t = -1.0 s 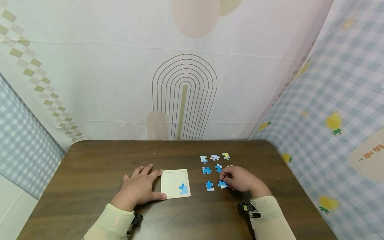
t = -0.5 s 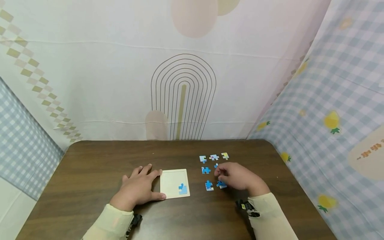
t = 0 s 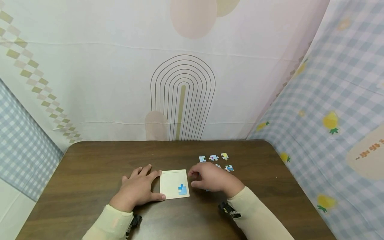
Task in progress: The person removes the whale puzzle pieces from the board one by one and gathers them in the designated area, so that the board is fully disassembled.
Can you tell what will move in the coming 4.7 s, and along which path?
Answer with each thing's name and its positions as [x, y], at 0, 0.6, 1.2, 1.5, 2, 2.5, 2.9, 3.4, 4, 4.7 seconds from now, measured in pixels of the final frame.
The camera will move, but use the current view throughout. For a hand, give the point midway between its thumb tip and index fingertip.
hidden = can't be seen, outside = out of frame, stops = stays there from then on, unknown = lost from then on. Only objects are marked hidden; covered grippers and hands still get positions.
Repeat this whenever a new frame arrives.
blue corner puzzle piece: [182, 190] [182, 190] [182, 190] [182, 189] [180, 190] [190, 180] [203, 170] [220, 168] [233, 180] hidden
right hand: [192, 181] [186, 189] [187, 190] [187, 190] [185, 189] [194, 179] [207, 169] [223, 167] [234, 176] unknown

